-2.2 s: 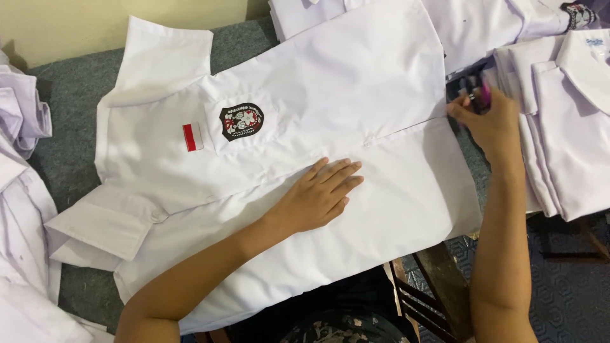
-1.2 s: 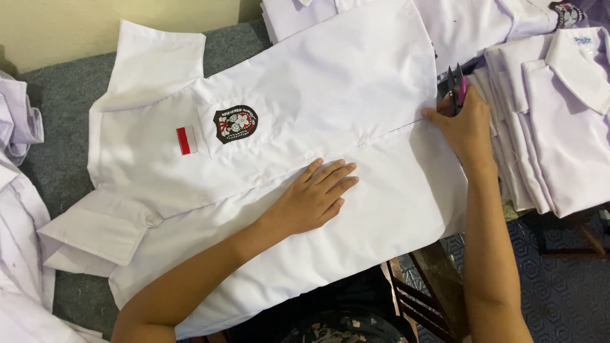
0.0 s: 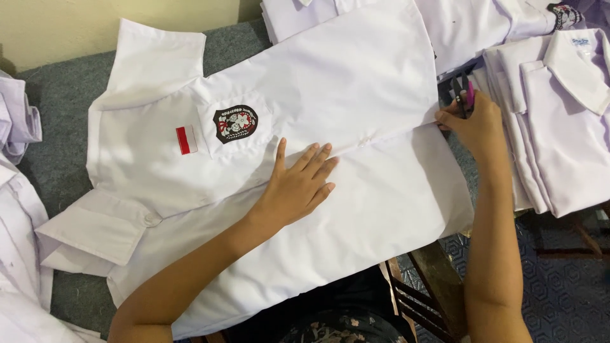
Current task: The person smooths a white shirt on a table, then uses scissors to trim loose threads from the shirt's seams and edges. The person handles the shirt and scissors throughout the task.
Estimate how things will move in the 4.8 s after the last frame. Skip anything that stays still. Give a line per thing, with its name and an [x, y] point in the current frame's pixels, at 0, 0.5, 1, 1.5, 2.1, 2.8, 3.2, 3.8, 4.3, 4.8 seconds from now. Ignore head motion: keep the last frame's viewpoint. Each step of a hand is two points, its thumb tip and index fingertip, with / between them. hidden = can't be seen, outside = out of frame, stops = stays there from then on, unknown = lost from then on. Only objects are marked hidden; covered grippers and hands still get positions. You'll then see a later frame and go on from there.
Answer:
pink and black thread scissors: [464, 96] [376, 118] [460, 104] [432, 110] [444, 125] [417, 131] hidden hidden hidden hidden
left hand: [332, 184]/[336, 157] [331, 181]/[335, 157] [332, 185]/[334, 161] [370, 162]/[364, 153] [373, 135]/[371, 134] [383, 131]/[379, 132] [390, 171]/[399, 162] [386, 171]/[380, 141] [353, 144]/[359, 136] [345, 150]/[345, 148]
right hand: [439, 115]/[454, 112] [360, 146]/[379, 128] [430, 129]/[461, 115] [396, 146]/[417, 118] [426, 147]/[435, 139] [419, 170]/[412, 152] [481, 187]/[476, 173] [433, 113]/[441, 113] [443, 109]/[448, 107] [422, 125]/[438, 111]

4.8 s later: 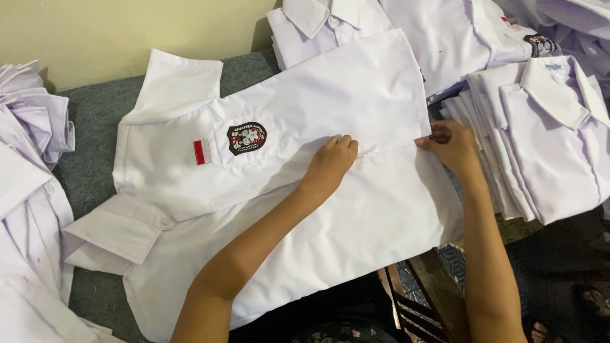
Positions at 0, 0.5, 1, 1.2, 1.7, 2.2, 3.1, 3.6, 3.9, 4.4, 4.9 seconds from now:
white short-sleeved shirt with crest and flag patch: [287, 174] [286, 174] [286, 174] [285, 174] [285, 174] [284, 175] [286, 175] [287, 176] [275, 183] [278, 189] [284, 184]
left hand: [346, 163]/[346, 160] [348, 158]/[345, 160] [350, 155]/[347, 158] [351, 155]/[346, 159] [350, 156]/[346, 157] [351, 154]/[347, 154] [350, 156]/[348, 160] [358, 176]/[353, 178] [323, 212]/[316, 213] [171, 250]/[172, 251] [210, 212]/[207, 203]
right hand: [416, 140]/[431, 127] [430, 126]/[436, 123] [426, 137]/[432, 132] [435, 134]/[432, 130] [425, 138]/[433, 130] [426, 141]/[427, 143] [410, 135]/[429, 126] [444, 127]/[440, 114] [368, 135]/[363, 129] [221, 213]/[210, 208] [231, 198]/[228, 194]

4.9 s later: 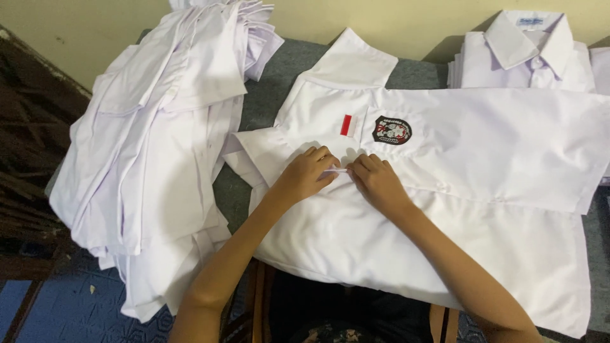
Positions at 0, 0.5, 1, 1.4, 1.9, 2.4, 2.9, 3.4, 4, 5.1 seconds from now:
left hand: [334, 176]/[335, 167] [337, 170]/[336, 169] [339, 169]/[337, 167] [337, 163]/[335, 164] [340, 165]/[339, 165] [339, 164]/[338, 165] [339, 164]/[337, 166] [337, 173]/[341, 164] stops
right hand: [353, 174]/[352, 170] [351, 176]/[351, 173] [344, 180]/[346, 177] [342, 177]/[344, 176] [340, 179]/[344, 174] [341, 178]/[343, 175] [342, 174]/[345, 172] stops

